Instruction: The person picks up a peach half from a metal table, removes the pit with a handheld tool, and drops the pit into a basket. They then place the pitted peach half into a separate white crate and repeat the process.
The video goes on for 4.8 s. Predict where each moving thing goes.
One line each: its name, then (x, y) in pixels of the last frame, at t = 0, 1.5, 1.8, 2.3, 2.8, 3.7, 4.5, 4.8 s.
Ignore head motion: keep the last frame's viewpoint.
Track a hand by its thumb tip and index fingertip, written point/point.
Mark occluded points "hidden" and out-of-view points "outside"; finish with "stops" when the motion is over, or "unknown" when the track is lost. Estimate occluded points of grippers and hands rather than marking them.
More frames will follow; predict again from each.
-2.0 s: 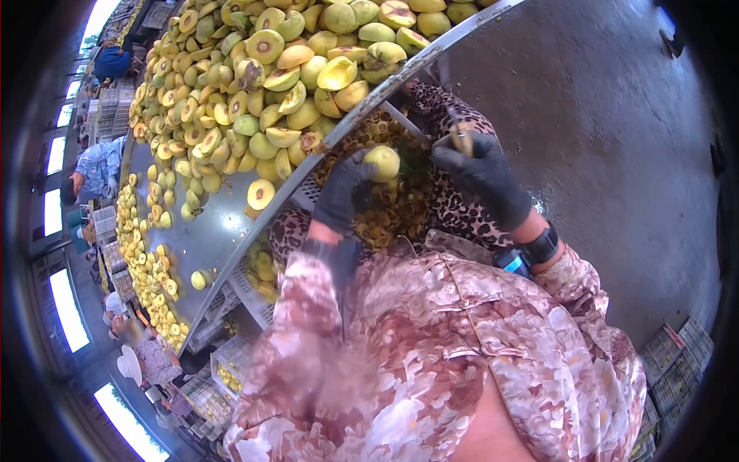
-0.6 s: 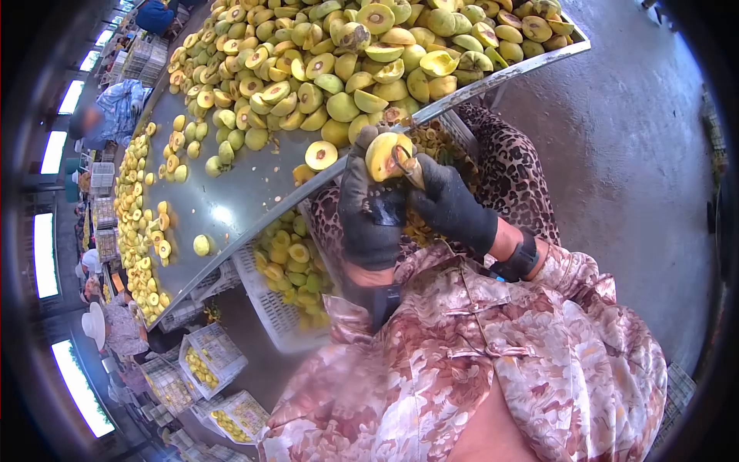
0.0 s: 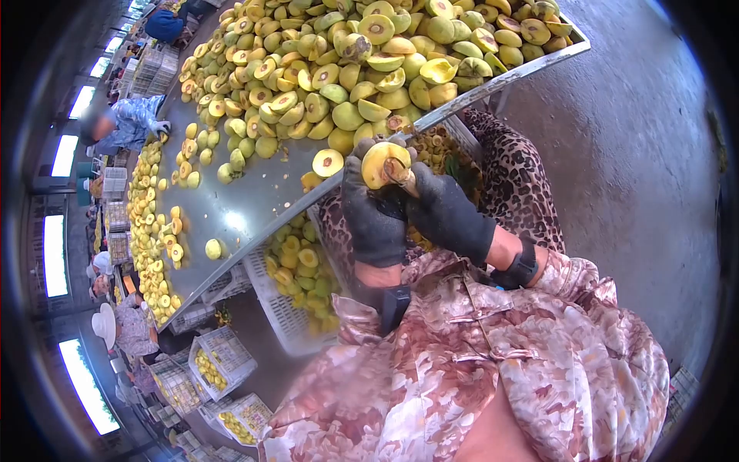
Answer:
pitting tool with wooden handle: (403, 177) (403, 195) (400, 195) (407, 196) (414, 197) (425, 218) (395, 195) (407, 178)
peach half: (386, 165) (382, 176) (384, 184) (352, 233) hidden hidden hidden hidden
peach half: (328, 163) (328, 163) (328, 163) (328, 163) (331, 159) (330, 199) (376, 218) (392, 220)
left hand: (349, 163)/(374, 143) (330, 161)/(373, 154) (335, 169)/(373, 163) (298, 221)/(341, 222) (332, 159)/(316, 153) (297, 207)/(310, 180) (357, 211)/(367, 196) (371, 204)/(382, 187)
right hand: (402, 199)/(399, 159) (392, 219)/(381, 195) (388, 206)/(381, 194) (396, 246)/(390, 243) (407, 221)/(410, 229) (437, 227)/(444, 226) (393, 208)/(405, 209) (411, 188)/(409, 207)

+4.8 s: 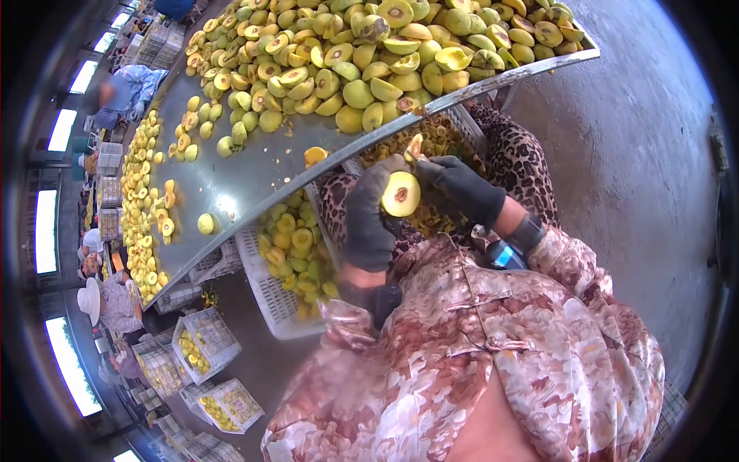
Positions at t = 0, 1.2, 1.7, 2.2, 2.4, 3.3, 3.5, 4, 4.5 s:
pitting tool with wooden handle: (417, 156) (417, 193) (397, 170) (395, 176) (391, 169) hidden hidden (438, 207) (417, 178)
peach half: (401, 194) (390, 190) (378, 165) (373, 165) (374, 160) (391, 165) (391, 165) hidden hidden
left hand: (380, 177)/(392, 161) (356, 183)/(378, 167) (338, 154)/(363, 135) (326, 155)/(356, 137) (325, 157)/(354, 137) (344, 135)/(378, 138) (325, 136)/(381, 146) (277, 190)/(266, 185) (294, 141)/(313, 131)
right hand: (420, 166)/(416, 185) (417, 204)/(421, 216) (394, 182)/(400, 185) (395, 191)/(406, 187) (387, 186)/(399, 180) (394, 193)/(381, 209) (404, 200)/(393, 213) (441, 214)/(446, 209) (412, 189)/(421, 191)

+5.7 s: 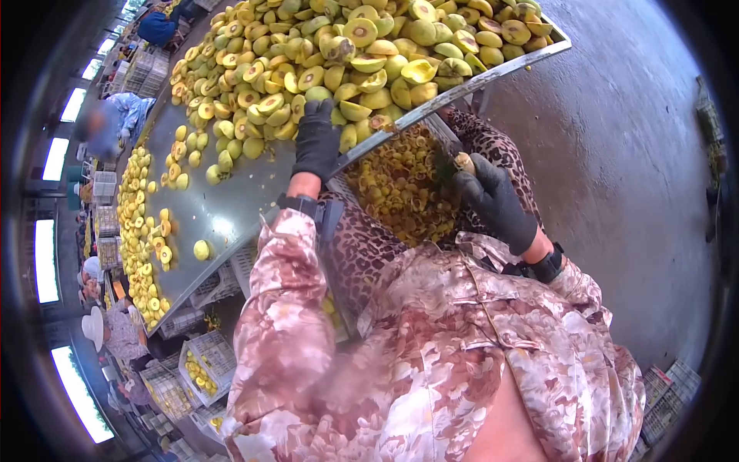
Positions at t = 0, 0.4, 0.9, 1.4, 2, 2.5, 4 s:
pitting tool with wooden handle: (464, 164) (450, 164) (427, 141) (416, 169) (412, 188) hidden (366, 155)
peach half: hidden (321, 128) (408, 172) (393, 156) (401, 172) (371, 190) hidden
left hand: (339, 127)/(329, 104) (329, 136)/(310, 121) (398, 183)/(388, 143) (385, 161)/(384, 139) (362, 153)/(395, 149) (317, 156)/(365, 171) (304, 134)/(327, 117)
right hand: (455, 178)/(457, 181) (441, 178)/(445, 181) (414, 160)/(401, 150) (418, 192)/(405, 179) (394, 201)/(387, 189) (385, 218)/(362, 196) (357, 168)/(353, 166)

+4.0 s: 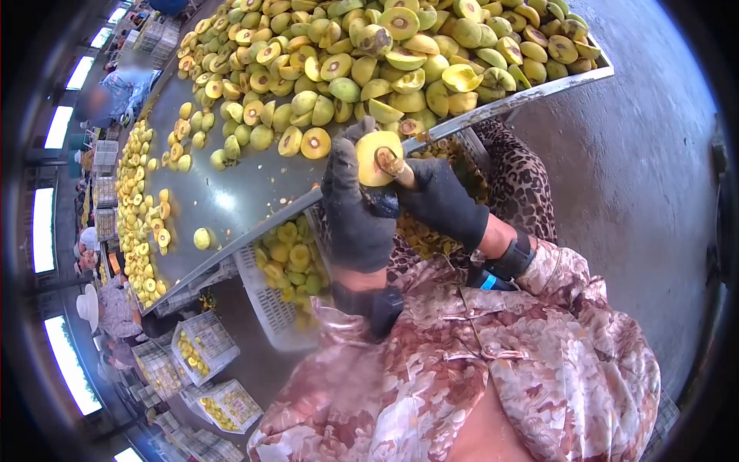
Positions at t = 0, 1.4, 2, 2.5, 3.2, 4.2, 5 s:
pitting tool with wooden handle: (400, 171) (427, 170) (411, 165) (409, 190) (416, 224) (408, 204) (384, 198)
peach half: (315, 143) (306, 167) (382, 191) (389, 179) (412, 204) hidden hidden
peach half: hidden (322, 141) (322, 141) (322, 141) (322, 141) (325, 133) (358, 197)
left hand: (337, 150)/(363, 127) (313, 173)/(292, 159) (353, 188)/(372, 171) (357, 181)/(374, 152) (379, 179)/(408, 185) (333, 131)/(320, 125) (315, 181)/(351, 163)
right hand: (388, 185)/(382, 181) (415, 190)/(417, 190) (392, 186)/(398, 176) (398, 207)/(395, 204) (390, 239)/(378, 215) (397, 217)/(399, 219) (383, 210)/(395, 211)

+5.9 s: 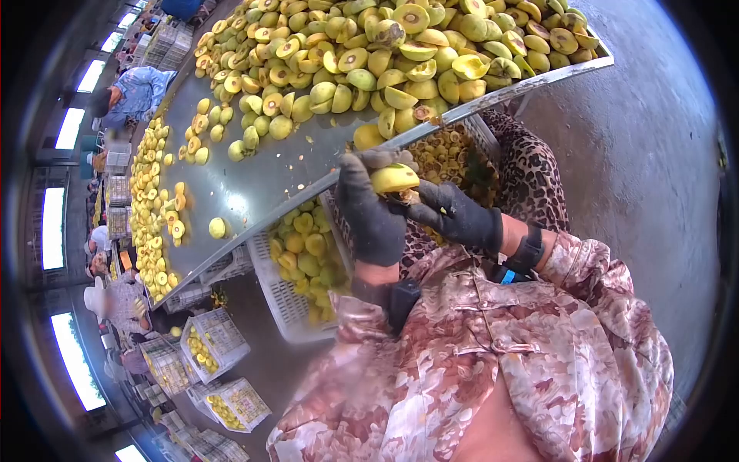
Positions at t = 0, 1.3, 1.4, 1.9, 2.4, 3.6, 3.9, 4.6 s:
pitting tool with wooden handle: (409, 196) (433, 173) (419, 166) (414, 178) (446, 192) (407, 171) (415, 184) (415, 177)
peach half: (368, 137) (368, 141) (386, 153) (403, 162) (307, 235) hidden hidden hidden
left hand: (347, 166)/(390, 163) (339, 130)/(364, 120) (352, 136)/(382, 127) (358, 147)/(397, 142) (276, 202)/(299, 208) (350, 148)/(387, 146) (356, 157)/(393, 156) (349, 150)/(390, 150)
right hand: (409, 213)/(393, 201) (432, 178)/(440, 185) (420, 178)/(430, 183) (412, 188)/(407, 185) (446, 211)/(440, 211) (406, 187)/(416, 186) (413, 200)/(425, 198) (412, 192)/(413, 177)

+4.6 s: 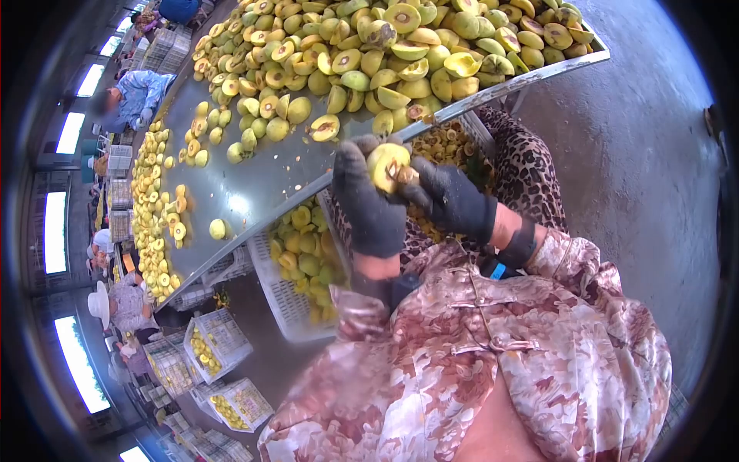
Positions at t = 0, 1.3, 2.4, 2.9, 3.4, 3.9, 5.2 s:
pitting tool with wooden handle: (406, 176) hidden (392, 148) (395, 157) (402, 154) (402, 146) (439, 197)
peach half: (389, 165) (378, 186) hidden hidden hidden hidden hidden
peach half: (324, 127) (324, 127) (368, 140) (377, 147) (385, 143) (388, 132) hidden
left hand: (338, 151)/(379, 150) (325, 151)/(393, 164) (355, 145)/(354, 119) (327, 145)/(358, 121) (330, 138)/(371, 116) (339, 123)/(387, 106) (286, 137)/(271, 123)
right hand: (403, 190)/(404, 176) (412, 228)/(400, 212) (388, 163)/(386, 155) (387, 174)/(388, 146) (392, 170)/(394, 142) (402, 165)/(403, 150) (441, 210)/(449, 202)

